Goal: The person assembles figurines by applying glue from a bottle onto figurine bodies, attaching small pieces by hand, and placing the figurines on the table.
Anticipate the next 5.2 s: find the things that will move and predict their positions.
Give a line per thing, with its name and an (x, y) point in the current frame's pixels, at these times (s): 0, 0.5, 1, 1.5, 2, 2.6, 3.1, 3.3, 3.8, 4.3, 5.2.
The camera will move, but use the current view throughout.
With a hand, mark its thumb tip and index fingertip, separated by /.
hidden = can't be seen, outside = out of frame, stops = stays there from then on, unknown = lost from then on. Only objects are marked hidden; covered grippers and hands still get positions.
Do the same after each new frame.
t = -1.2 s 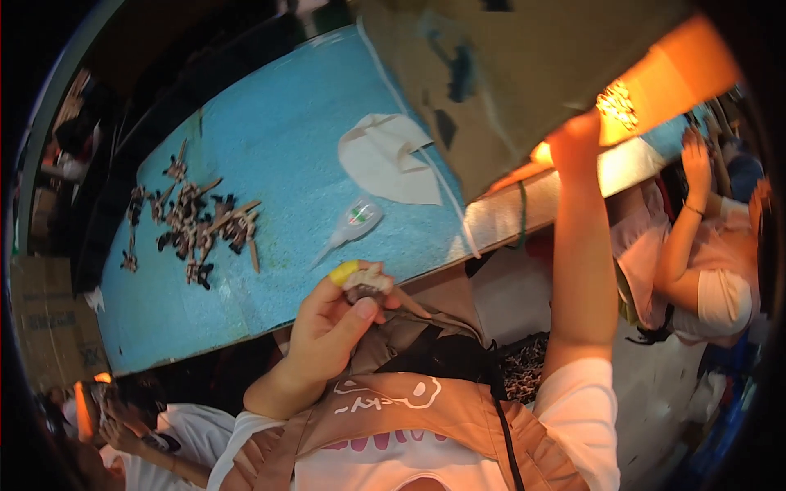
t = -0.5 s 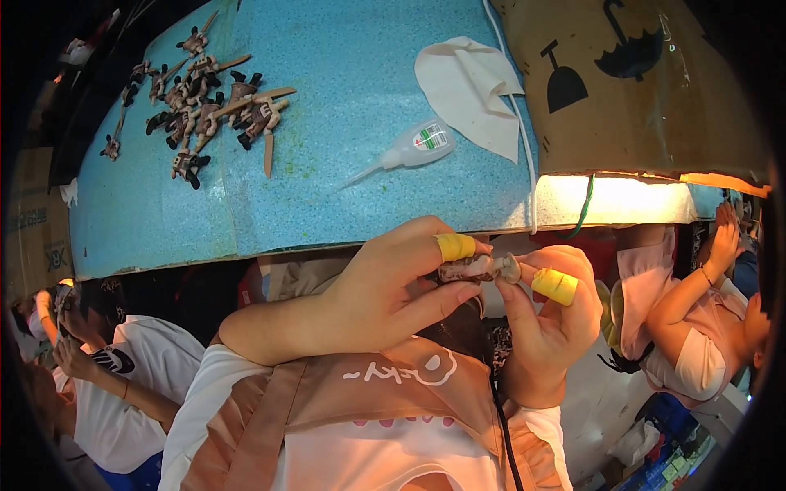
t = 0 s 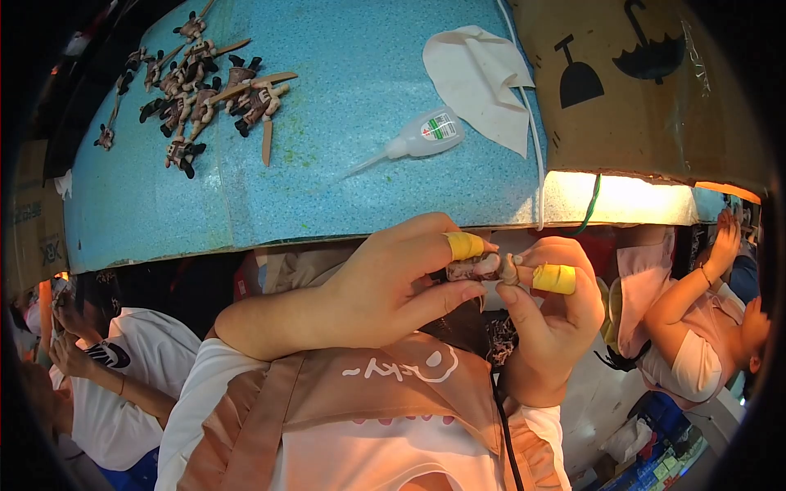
brown figurine with sword: (472, 266) (481, 285) (471, 283) (470, 291) (475, 279) (488, 272) (487, 291) (484, 295) (483, 285) (485, 275) (334, 164)
small beige figurine piece: (508, 269) (514, 290) (489, 301) (476, 312) (484, 296) hidden hidden hidden hidden hidden hidden
left hand: (467, 294)/(484, 249) (470, 305)/(498, 263) (466, 314)/(493, 260) (454, 310)/(490, 267) (456, 297)/(493, 258) (473, 317)/(489, 212) (460, 351)/(491, 247) (462, 361)/(492, 249) (467, 348)/(490, 245) (477, 343)/(497, 224) (331, 194)/(340, 118)
right hand: (495, 291)/(524, 276) (488, 307)/(522, 293) (478, 301)/(494, 314) (476, 313)/(499, 295) (481, 291)/(505, 269) (467, 322)/(515, 238) (467, 350)/(511, 250) (472, 353)/(511, 256) (475, 345)/(505, 253) (464, 347)/(504, 242) (460, 184)/(470, 135)

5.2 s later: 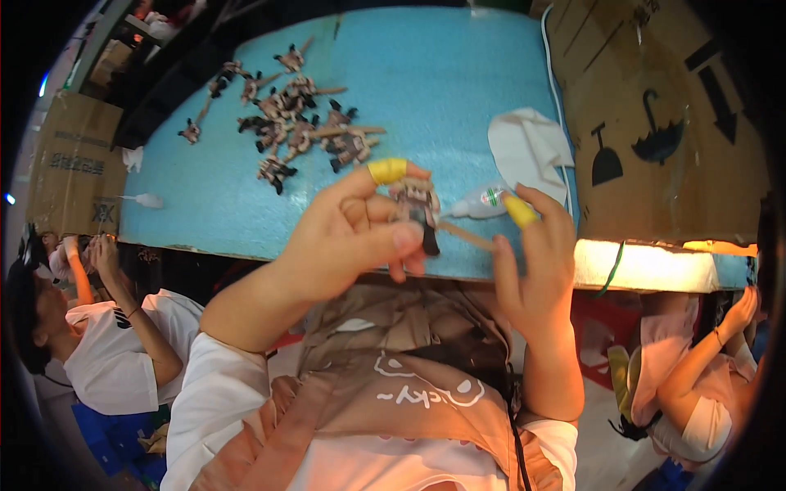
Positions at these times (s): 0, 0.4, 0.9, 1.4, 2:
clear plastic glue bottle: (484, 203) (480, 190) (545, 198) (583, 332) (554, 395)
brown figurine with sword: (350, 149) (350, 149) (354, 157) (455, 222) (505, 277)
left hand: (417, 229)/(421, 174) outside (348, 175)/(345, 143) (469, 254)/(471, 208) (501, 303)/(521, 265)
right hand: (503, 240)/(515, 200) (492, 209)/(492, 178) (549, 214)/(552, 184) (602, 341)/(580, 299) (553, 423)/(568, 409)

